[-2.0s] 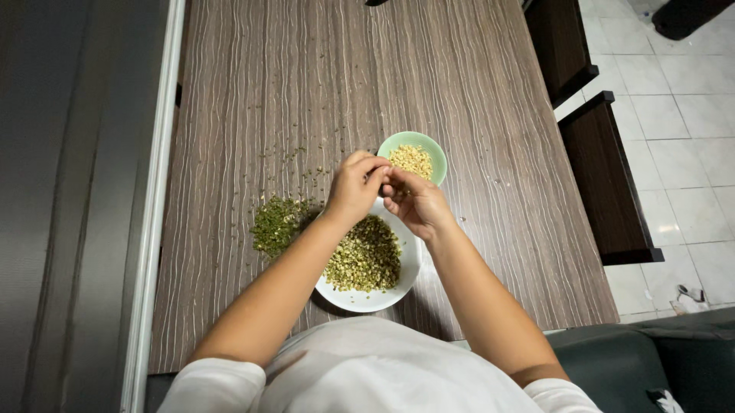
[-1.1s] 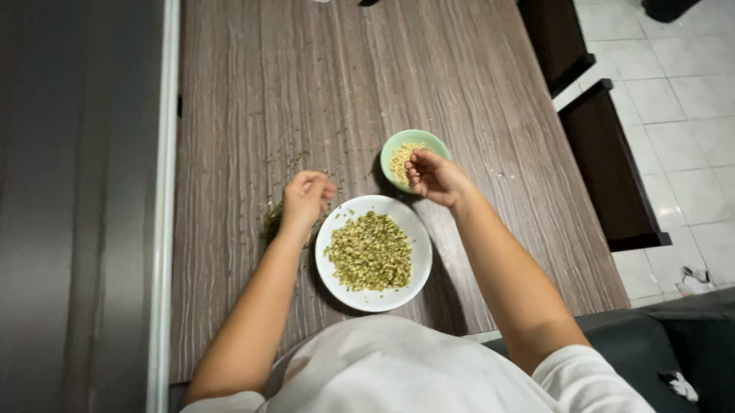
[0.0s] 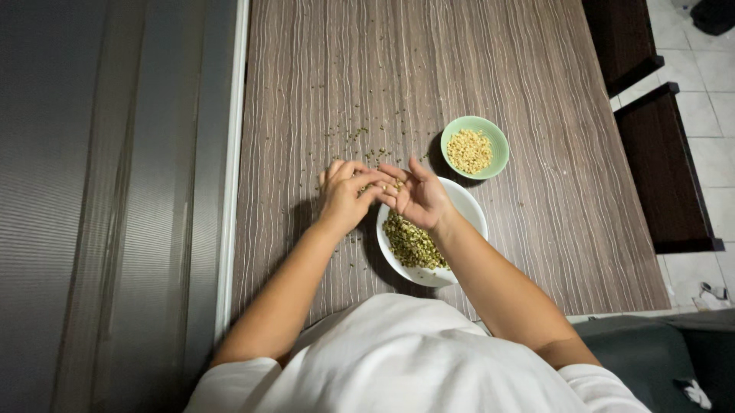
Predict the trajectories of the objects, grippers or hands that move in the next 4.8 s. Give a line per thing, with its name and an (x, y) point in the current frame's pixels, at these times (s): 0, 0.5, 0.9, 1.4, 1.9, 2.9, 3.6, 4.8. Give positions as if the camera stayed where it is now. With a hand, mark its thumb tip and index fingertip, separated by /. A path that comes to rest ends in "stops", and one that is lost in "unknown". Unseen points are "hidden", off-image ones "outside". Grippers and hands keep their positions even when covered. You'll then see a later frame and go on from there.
small handful of sprouted mung beans: (395, 185) (407, 190) (411, 187) (422, 186) (417, 186) (408, 184) (414, 187) (465, 193)
left hand: (376, 188)/(375, 183) (386, 170)/(389, 164) (395, 163)/(393, 161) (403, 166)/(404, 163) (387, 156)/(391, 155) (394, 186)/(408, 174) (395, 177)/(395, 170) (445, 126)/(440, 126)
right hand: (413, 158)/(380, 166) (402, 167)/(392, 175) (409, 164)/(401, 169) (417, 160)/(410, 171) (425, 158)/(420, 163) (437, 146)/(388, 162) (440, 146)/(396, 158) (466, 170)/(460, 173)

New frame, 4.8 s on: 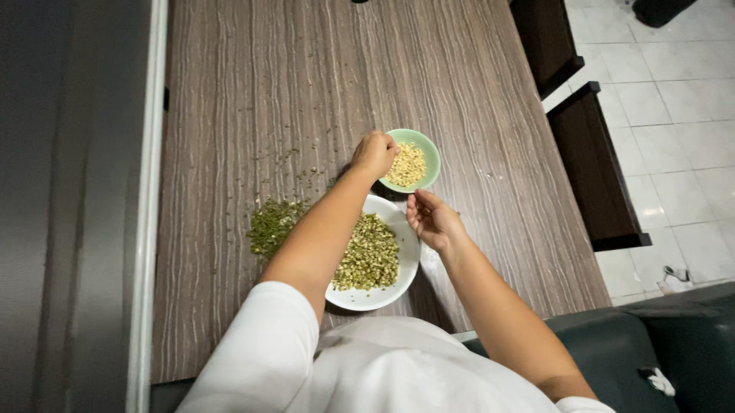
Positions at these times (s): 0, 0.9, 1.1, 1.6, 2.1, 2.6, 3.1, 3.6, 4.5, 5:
small handful of sprouted mung beans: (423, 213) (385, 205) (378, 207) hidden hidden hidden hidden hidden hidden (330, 208)
left hand: (396, 149)/(391, 149) (358, 181)/(356, 181) (352, 204)/(353, 199) (349, 193)/(347, 193) (356, 198)/(357, 191) (358, 195)/(355, 194) (350, 202)/(347, 198) (345, 199)/(342, 196) (316, 203)/(314, 198) (302, 220)/(300, 215)
right hand: (421, 192)/(416, 195) (391, 184)/(366, 186) (379, 183)/(356, 186) (361, 196)/(352, 197) (371, 194)/(362, 196) (377, 192)/(365, 200) (364, 197)/(354, 204) (371, 193)/(370, 199) (334, 202)/(327, 200) (336, 186)/(311, 193)

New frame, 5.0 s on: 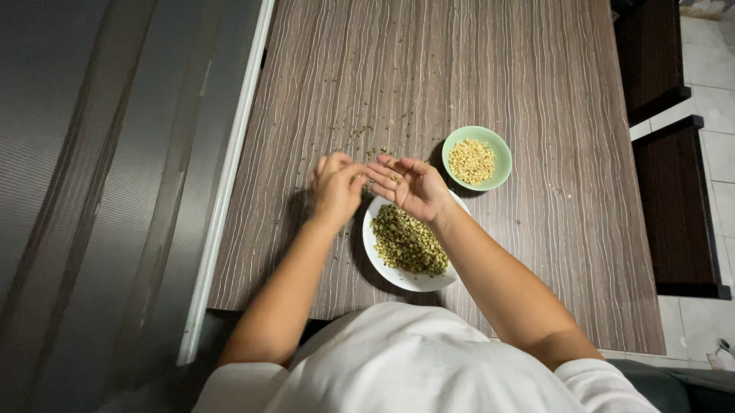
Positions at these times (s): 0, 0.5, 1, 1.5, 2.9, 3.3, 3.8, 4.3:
left hand: (366, 182)/(365, 177) (389, 172)/(392, 161) (399, 168)/(399, 165) (399, 165)/(400, 161) (467, 148)/(469, 137) (434, 154)/(439, 152) (385, 152)/(388, 153) (368, 159)/(371, 152)
right hand: (404, 158)/(380, 160) (408, 162)/(389, 164) (413, 168)/(405, 165) (416, 169)/(410, 158) (459, 194)/(456, 187) (461, 173)/(456, 169) (399, 157)/(392, 156) (385, 159)/(375, 161)

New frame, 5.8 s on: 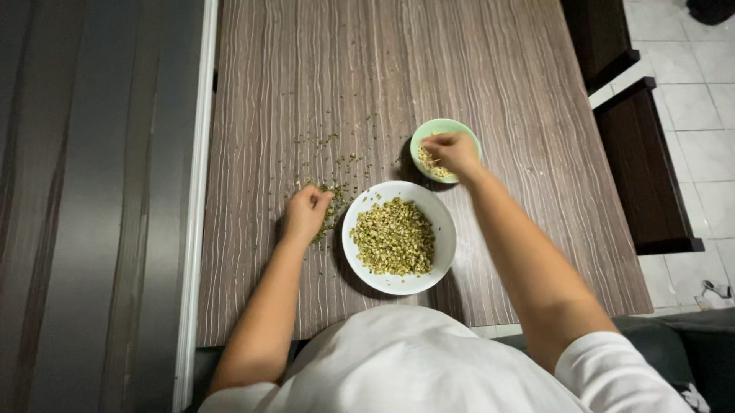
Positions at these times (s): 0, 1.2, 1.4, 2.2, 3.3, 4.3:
left hand: (330, 195)/(321, 198) (292, 205)/(283, 206) (279, 200)/(269, 190) (321, 164)/(319, 164) (342, 188)/(326, 185) (358, 222)/(356, 212)
right hand: (428, 148)/(424, 144) (329, 203)/(299, 185) (323, 197)/(286, 182) (331, 219)/(317, 218) (347, 222)/(334, 217) (412, 264)/(393, 240)

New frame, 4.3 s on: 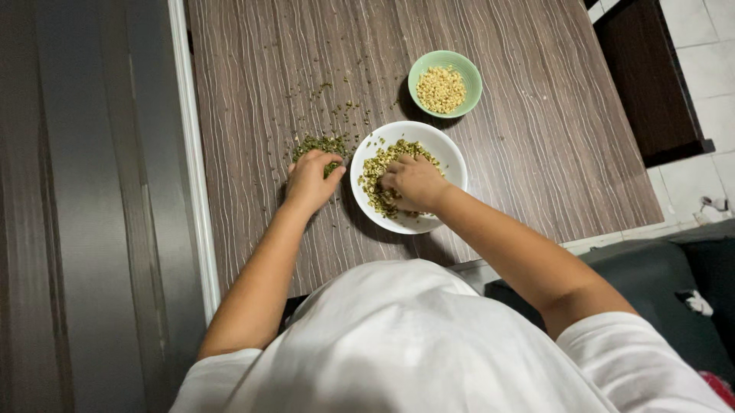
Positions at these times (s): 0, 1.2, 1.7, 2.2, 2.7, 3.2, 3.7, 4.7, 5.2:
handful of sprouted mung beans: hidden (386, 150) (400, 134) (412, 117) (401, 120) (407, 120) (420, 119) (420, 119) (427, 122)
left hand: (342, 170)/(339, 160) (373, 137)/(365, 135) (395, 76)/(395, 76) (396, 85)/(399, 76) (384, 107)/(386, 100) (391, 102)/(394, 95) (420, 66)/(416, 64) (420, 98)/(416, 96) (422, 70)/(427, 76)
right hand: (403, 207)/(382, 185) (397, 128)/(378, 130) (414, 119)/(397, 117) (431, 102)/(409, 97) (417, 103)/(397, 99) (425, 104)/(403, 99) (437, 105)/(416, 99) (432, 101)/(416, 100) (447, 110)/(424, 103)

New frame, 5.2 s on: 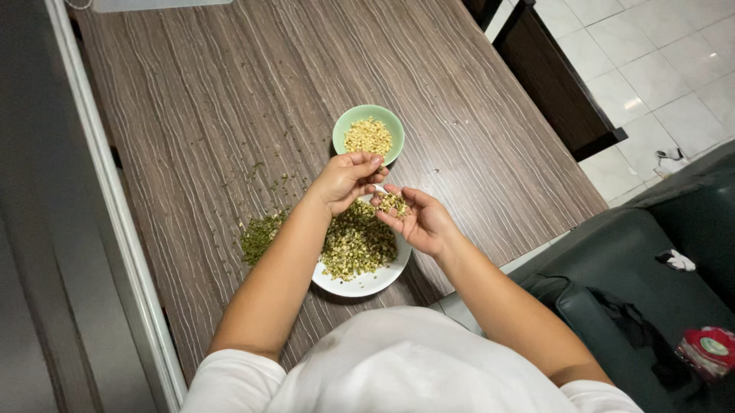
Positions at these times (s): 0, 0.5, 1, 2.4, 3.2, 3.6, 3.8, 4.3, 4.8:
left hand: (374, 161)/(380, 163) (368, 125)/(364, 122) (365, 138)/(376, 129) (368, 222)/(381, 209) (369, 197)/(372, 194) (375, 200)/(380, 189) (376, 198)/(382, 190) (368, 176)/(373, 168) (392, 176)/(395, 168)
right hand: (408, 190)/(385, 188) (405, 186)/(384, 185) (401, 188)/(381, 187) (383, 182)/(361, 198) (396, 186)/(375, 198) (387, 198)/(379, 195) (387, 195)/(379, 194) (394, 188)/(381, 187) (406, 180)/(392, 182)

